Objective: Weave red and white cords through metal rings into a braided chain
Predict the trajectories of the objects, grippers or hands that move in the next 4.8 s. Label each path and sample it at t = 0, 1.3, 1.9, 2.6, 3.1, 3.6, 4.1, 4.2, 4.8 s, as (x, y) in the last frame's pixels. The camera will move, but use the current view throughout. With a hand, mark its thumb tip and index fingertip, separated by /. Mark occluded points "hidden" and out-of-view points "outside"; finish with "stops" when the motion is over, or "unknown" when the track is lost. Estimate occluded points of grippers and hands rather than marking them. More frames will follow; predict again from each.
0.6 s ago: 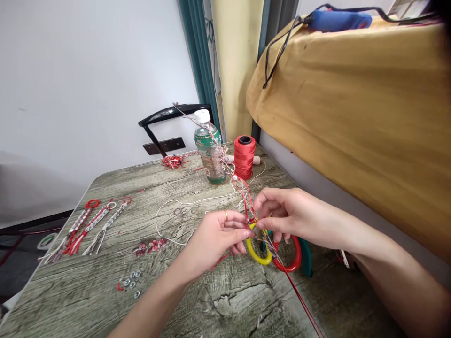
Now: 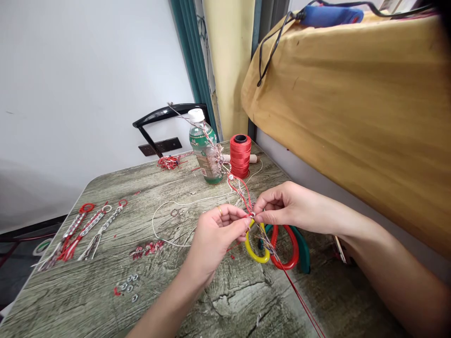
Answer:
red and white cord braid with metal rings: (252, 215) (249, 210) (240, 197) (238, 193) (238, 192) (236, 189) (235, 188) (236, 189) (233, 184)
left hand: (254, 218)/(250, 217) (234, 216)/(234, 222) (233, 192)/(232, 199) (214, 191)/(216, 196) (214, 189)/(217, 201) (231, 188)/(231, 196) (237, 198)/(236, 202) (236, 199)/(235, 202) (232, 188)/(231, 192)
right hand: (257, 219)/(258, 226) (261, 205)/(263, 209) (246, 188)/(248, 197) (247, 169)/(250, 180) (251, 170)/(253, 178) (241, 181)/(243, 190) (242, 194)/(244, 201) (242, 194)/(246, 200) (237, 184)/(238, 193)

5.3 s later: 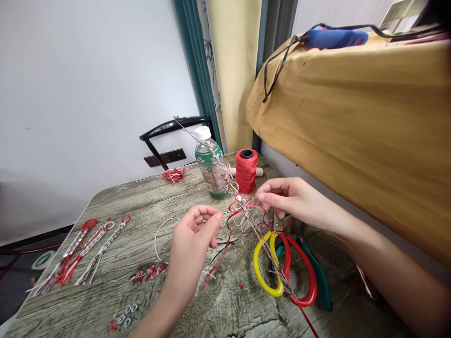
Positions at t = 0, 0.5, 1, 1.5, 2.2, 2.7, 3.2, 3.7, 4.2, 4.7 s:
red and white cord braid with metal rings: (244, 208) (242, 205) (246, 212) (245, 218) (257, 240) (245, 220) (239, 206) (238, 205) (240, 209) (243, 207)
left hand: (223, 215)/(222, 219) (236, 223)/(225, 205) (249, 233)/(243, 230) outside/(281, 337) (270, 272)/(268, 267) (252, 239)/(251, 239) (230, 214)/(232, 208) (234, 212)/(233, 204) (236, 222)/(238, 222) (225, 217)/(235, 208)
right hand: (258, 199)/(260, 207) (256, 217)/(245, 210) (268, 234)/(265, 233) (353, 317)/(334, 327) (306, 289)/(296, 277) (263, 244)/(260, 245) (247, 207)/(243, 210) (245, 207)/(244, 212) (278, 207)/(272, 211) (286, 206)/(281, 214)

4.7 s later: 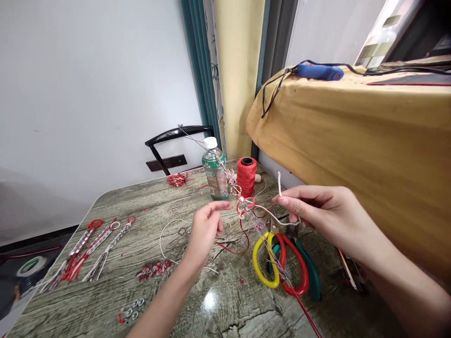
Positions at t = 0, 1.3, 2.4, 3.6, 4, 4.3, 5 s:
left hand: (228, 216)/(237, 208) (245, 203)/(252, 201) (242, 217)/(243, 210) (257, 211)/(258, 206) (257, 212)/(258, 208) (246, 219)/(243, 214) (232, 225)/(228, 217)
right hand: (280, 202)/(276, 210) (257, 187)/(254, 195) (251, 215)/(247, 217) (268, 222)/(253, 220) (259, 222)/(257, 227) (266, 216)/(264, 221) (266, 208)/(251, 199)

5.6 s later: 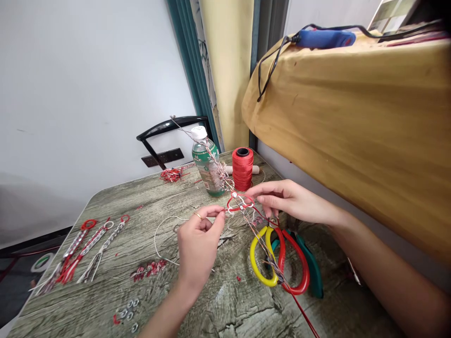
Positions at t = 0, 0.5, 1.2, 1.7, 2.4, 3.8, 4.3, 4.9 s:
left hand: (224, 213)/(224, 210) (229, 213)/(219, 210) (237, 218)/(236, 217) (238, 214)/(237, 214) (230, 215)/(235, 214) (236, 211)/(235, 211) (224, 208)/(223, 207) (240, 206)/(239, 206)
right hand: (258, 202)/(246, 200) (257, 206)/(251, 206) (261, 203)/(263, 205) (252, 205)/(254, 209) (257, 207)/(257, 213) (250, 205)/(248, 207) (253, 193)/(256, 197) (257, 194)/(256, 199)

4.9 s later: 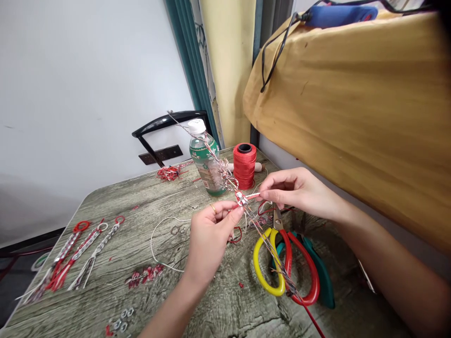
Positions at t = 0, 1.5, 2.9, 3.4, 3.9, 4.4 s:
left hand: (243, 208)/(242, 208) (237, 215)/(229, 215) (230, 212)/(216, 209) (239, 209)/(236, 206) (231, 216)/(231, 217) (232, 213)/(229, 214)
right hand: (262, 195)/(262, 200) (252, 207)/(249, 208) (248, 205)/(248, 209) (249, 205)/(247, 208) (252, 202)/(251, 209) (249, 205)/(243, 197)

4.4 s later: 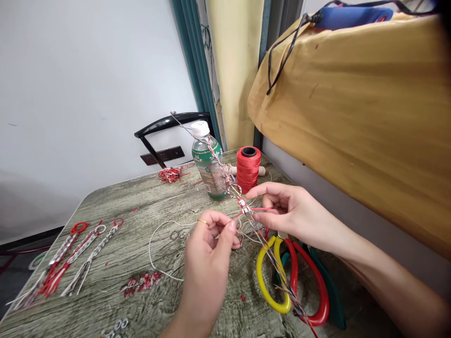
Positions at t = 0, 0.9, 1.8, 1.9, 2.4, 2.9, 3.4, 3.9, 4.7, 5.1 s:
left hand: (235, 222)/(232, 222) (238, 223)/(240, 230) (228, 219)/(232, 223) (233, 221)/(235, 225) (240, 220)/(240, 215) (245, 222)/(246, 221) (244, 215)/(252, 210) (249, 212)/(255, 209) (239, 219)/(239, 212) (233, 217)/(239, 213)
right hand: (254, 213)/(247, 204) (260, 214)/(268, 224) (266, 212)/(274, 223) (264, 215)/(268, 224) (257, 214)/(255, 220) (258, 220)/(265, 233) (256, 233)/(258, 243) (261, 241)/(263, 247) (263, 213)/(260, 218) (265, 206)/(266, 219)

